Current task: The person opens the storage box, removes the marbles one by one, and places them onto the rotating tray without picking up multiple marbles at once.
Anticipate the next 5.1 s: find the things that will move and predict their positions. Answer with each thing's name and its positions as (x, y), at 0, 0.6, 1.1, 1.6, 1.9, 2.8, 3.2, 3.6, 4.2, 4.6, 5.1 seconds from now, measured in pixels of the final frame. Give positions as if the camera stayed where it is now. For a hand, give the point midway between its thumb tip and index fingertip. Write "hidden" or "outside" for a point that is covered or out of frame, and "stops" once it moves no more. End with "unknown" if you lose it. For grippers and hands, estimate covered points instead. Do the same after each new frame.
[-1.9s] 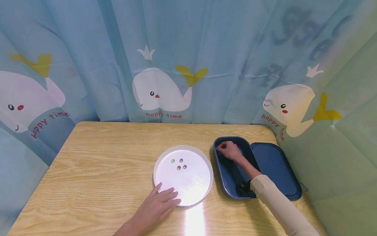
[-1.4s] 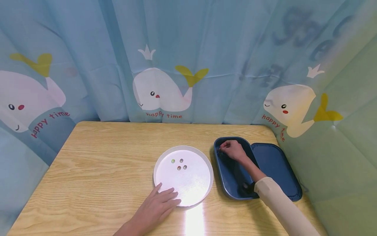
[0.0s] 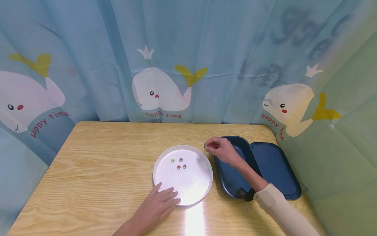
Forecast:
teal glass marble: (206, 147) (193, 154) (188, 156) (186, 157) (186, 159) stops
right hand: (205, 148) (192, 154) (187, 157) (186, 159) (186, 160) (185, 161) (186, 161) (191, 155) (212, 150) (220, 155) (219, 159)

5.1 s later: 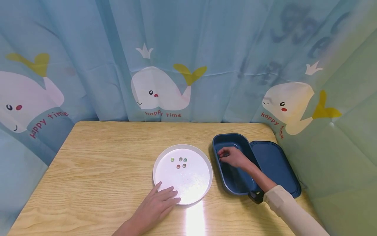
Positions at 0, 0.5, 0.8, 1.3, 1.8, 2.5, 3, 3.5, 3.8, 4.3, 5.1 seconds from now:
yellow-green glass marble: hidden hidden hidden hidden hidden hidden (218, 159) (219, 155) (219, 151) (208, 151) (193, 160)
right hand: (219, 158) (219, 163) (218, 161) (218, 159) (218, 158) (218, 160) (218, 160) (219, 155) (218, 151) (207, 153) (192, 161)

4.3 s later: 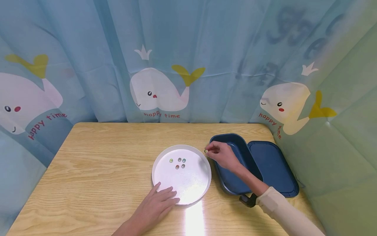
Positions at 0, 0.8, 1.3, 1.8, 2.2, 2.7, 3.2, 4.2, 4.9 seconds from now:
yellow-green glass marble: (206, 151) (192, 160) (187, 165) (185, 169) stops
right hand: (206, 153) (191, 161) (186, 167) (185, 171) (185, 173) (185, 173) (185, 172) (201, 153) (216, 149)

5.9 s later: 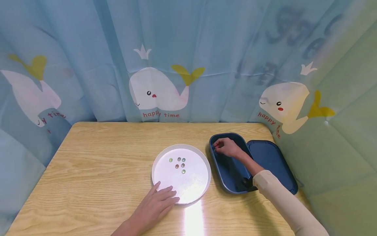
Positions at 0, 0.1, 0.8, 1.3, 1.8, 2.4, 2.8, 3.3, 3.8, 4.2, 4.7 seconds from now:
blue glass marble: hidden hidden hidden (214, 149) (216, 142) (205, 142) (195, 150) (189, 158) (187, 161) (187, 164) (187, 165)
right hand: (215, 149) (214, 149) (213, 150) (214, 149) (216, 141) (205, 142) (195, 151) (188, 158) (187, 163) (187, 165) (187, 166)

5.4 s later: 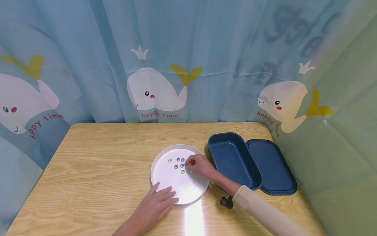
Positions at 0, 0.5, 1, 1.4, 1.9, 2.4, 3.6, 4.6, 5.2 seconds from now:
right hand: (186, 167) (186, 167) (189, 161) (198, 156) (215, 157) (219, 160) (214, 156) (213, 149) (211, 150)

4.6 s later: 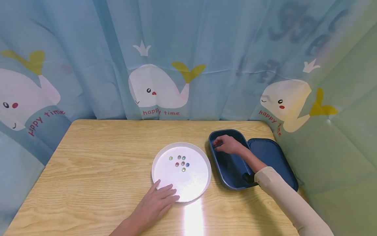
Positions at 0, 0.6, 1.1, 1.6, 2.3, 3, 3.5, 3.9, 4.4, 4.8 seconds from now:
clear glass marble: hidden hidden (213, 146) (216, 144) (208, 152) (197, 170) (193, 176) (190, 178) stops
right hand: (215, 148) (213, 149) (214, 148) (216, 144) (207, 153) (198, 171) (194, 178) stops

